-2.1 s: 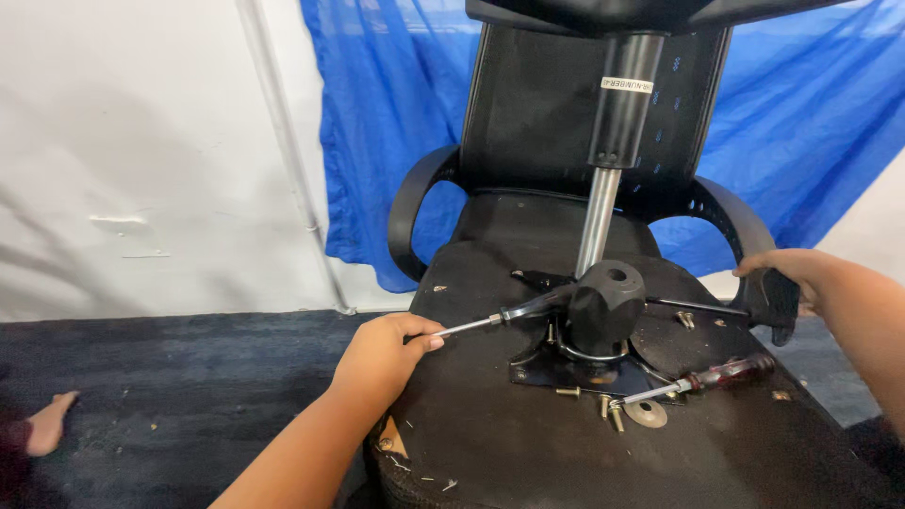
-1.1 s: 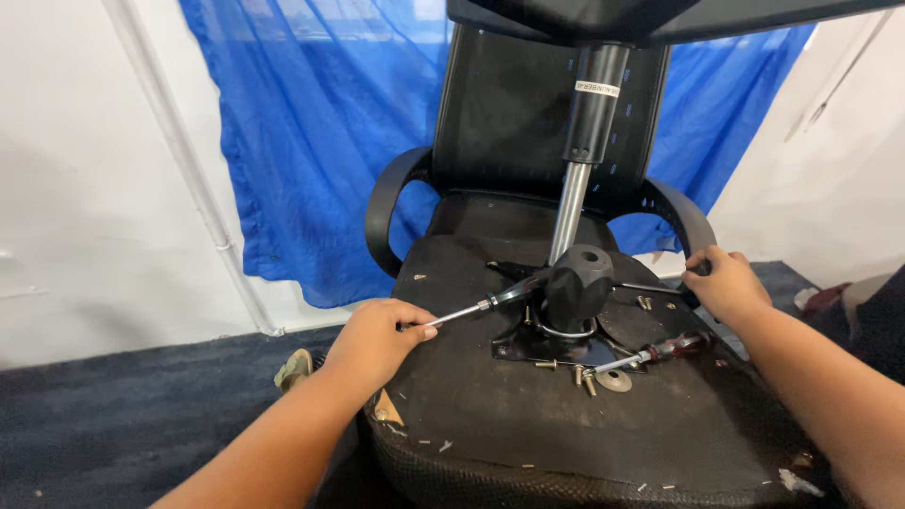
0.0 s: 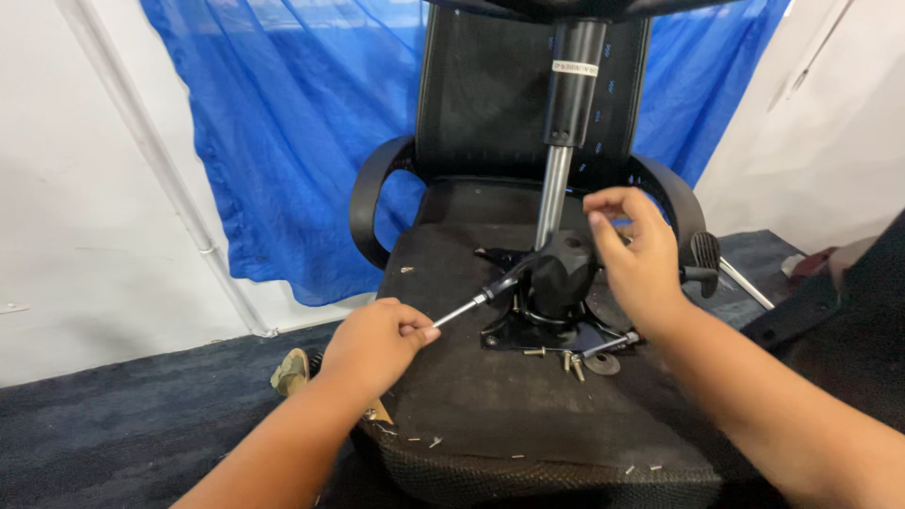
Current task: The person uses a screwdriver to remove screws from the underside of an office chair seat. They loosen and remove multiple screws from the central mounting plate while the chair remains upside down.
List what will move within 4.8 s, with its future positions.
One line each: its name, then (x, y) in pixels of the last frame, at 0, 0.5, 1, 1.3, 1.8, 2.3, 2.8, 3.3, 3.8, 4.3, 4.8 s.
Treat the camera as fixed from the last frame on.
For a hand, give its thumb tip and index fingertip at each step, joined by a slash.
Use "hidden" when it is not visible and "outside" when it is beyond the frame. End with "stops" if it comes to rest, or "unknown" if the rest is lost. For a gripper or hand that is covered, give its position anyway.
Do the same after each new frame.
black-handled screwdriver: (489, 293) (471, 253) (521, 297) (526, 302) (530, 300) (530, 291) (522, 289) (529, 284) (532, 271) (537, 262) (523, 269)
left hand: (435, 336)/(431, 334) (418, 316)/(427, 320) (445, 334)/(455, 334) (450, 336)/(458, 332) (441, 342)/(447, 324) (414, 345)/(390, 305) (417, 337)/(390, 319) (417, 321)/(380, 330) (424, 314)/(389, 311) (416, 323)/(383, 322) (421, 327)/(383, 329)
right hand: (595, 217)/(592, 206) (515, 303)/(516, 288) (543, 297)/(536, 249) (564, 293)/(553, 275) (552, 295)/(548, 280) (552, 295)/(553, 274) (526, 318)/(537, 282) (530, 308)/(542, 273) (543, 258)/(552, 255) (556, 238)/(553, 239) (540, 248)/(553, 250)

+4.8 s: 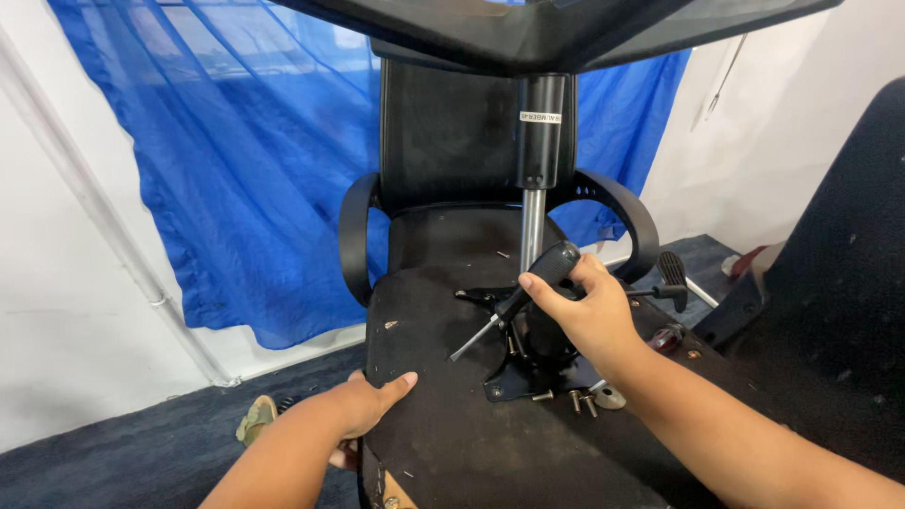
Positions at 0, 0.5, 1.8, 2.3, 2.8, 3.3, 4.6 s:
black-handled screwdriver: (512, 304) (505, 291) (433, 298) stops
left hand: (414, 375)/(372, 382) (400, 394)/(378, 374) (408, 397)/(392, 382) (409, 391)/(393, 381) (412, 396)/(398, 385) (410, 396)/(401, 383) (411, 395)/(400, 391)
right hand: (526, 282)/(536, 281) (500, 279)/(505, 264) (447, 260)/(445, 239) (447, 255)/(446, 235) (445, 250)/(446, 235) (450, 231)/(458, 243) (452, 231)/(463, 247)

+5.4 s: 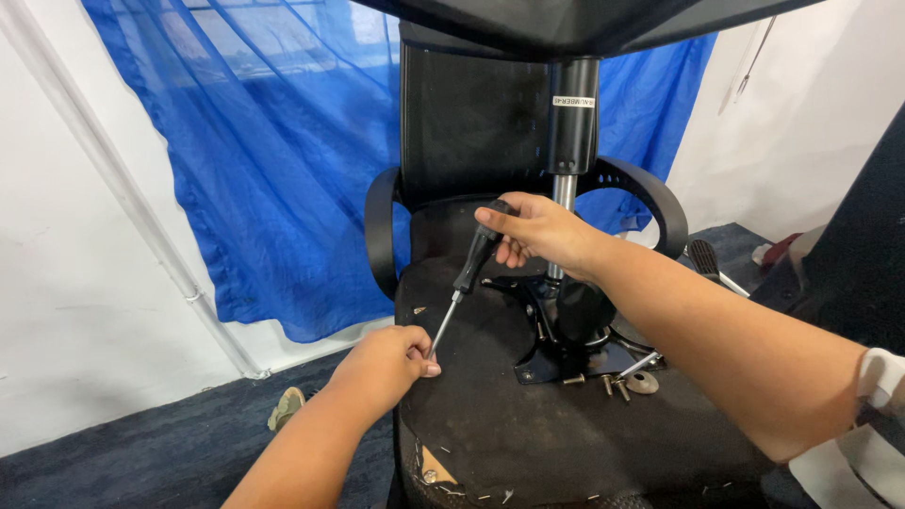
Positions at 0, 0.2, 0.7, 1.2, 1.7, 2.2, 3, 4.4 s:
left hand: (436, 373)/(426, 366) (437, 373)/(429, 369) (428, 366)/(417, 357) (430, 364)/(418, 344) (431, 364)/(415, 351) (430, 361)/(416, 353) (431, 359)/(422, 347) (424, 360)/(425, 350)
right hand: (479, 212)/(493, 231) (480, 212)/(494, 231) (484, 207)/(484, 223) (485, 208)/(490, 204) (480, 207)/(487, 205) (485, 208)/(490, 201) (485, 206)/(492, 194) (493, 195)/(484, 189)

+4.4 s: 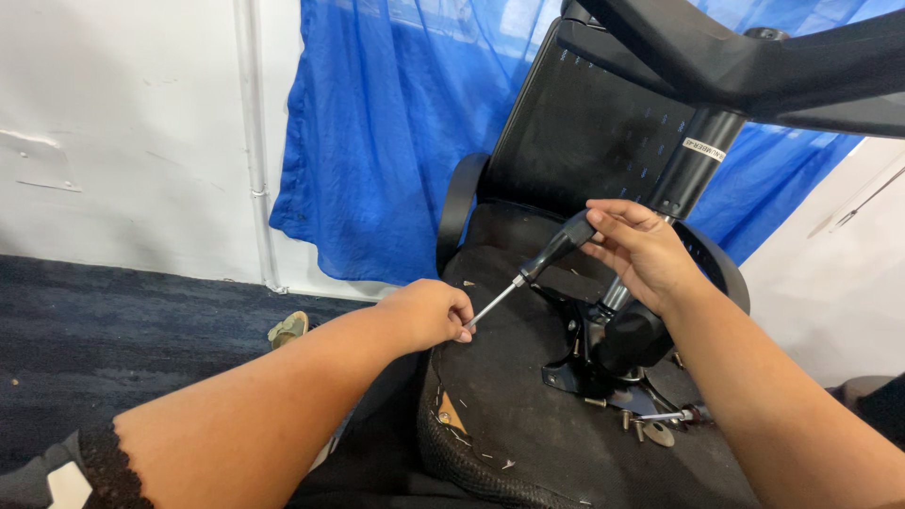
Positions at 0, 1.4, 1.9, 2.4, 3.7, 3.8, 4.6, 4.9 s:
black-handled screwdriver: (529, 273) (527, 266) (528, 269) (547, 258) (542, 262) (542, 260) (536, 266) (526, 261)
left hand: (465, 339)/(467, 330) (493, 316)/(485, 318) (494, 317)/(487, 320) (518, 311)/(515, 312) (524, 308)/(520, 317) (524, 307)/(522, 313) (473, 345)/(475, 338) (460, 334)/(463, 328)
right hand: (596, 213)/(588, 204) (597, 212)/(592, 201) (692, 283)/(629, 297) (681, 287)/(635, 297) (644, 244)/(636, 243) (629, 221)/(622, 216) (567, 218)/(575, 227) (576, 206)/(572, 227)

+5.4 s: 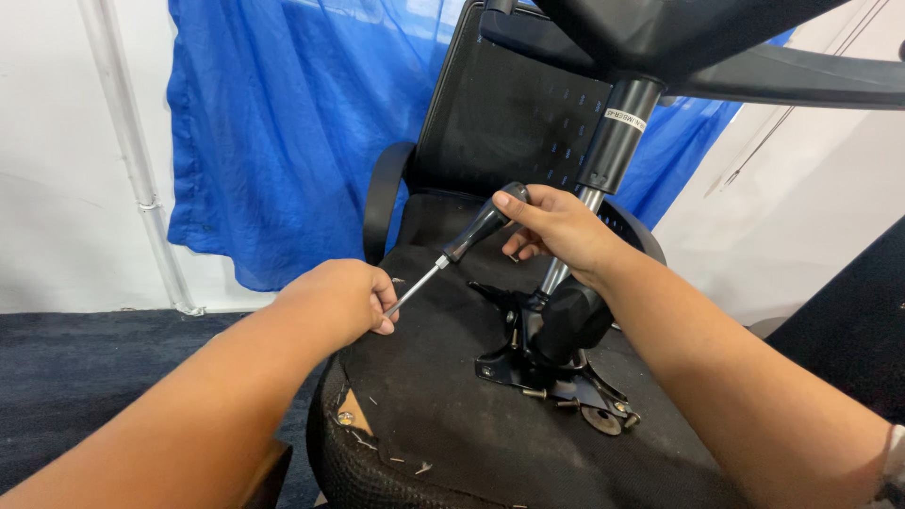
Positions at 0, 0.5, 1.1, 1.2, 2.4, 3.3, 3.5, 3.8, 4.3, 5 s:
black-handled screwdriver: (451, 254) (451, 252) (452, 251) (453, 251) (460, 254) (488, 251) (489, 253) (491, 254) (483, 267) (474, 252)
left hand: (387, 330)/(388, 317) (393, 332)/(391, 319) (397, 333)/(392, 323) (396, 333)/(394, 322) (404, 330)/(400, 319) (396, 334)/(402, 324) (400, 332)/(386, 326) (405, 331)/(382, 320) (395, 331)/(385, 327) (396, 326)/(394, 326)
right hand: (497, 195)/(498, 219) (502, 197)/(493, 199) (519, 191)/(503, 190) (523, 193)/(498, 182) (532, 199)/(510, 181) (550, 185)/(540, 178) (549, 186)/(541, 182) stops

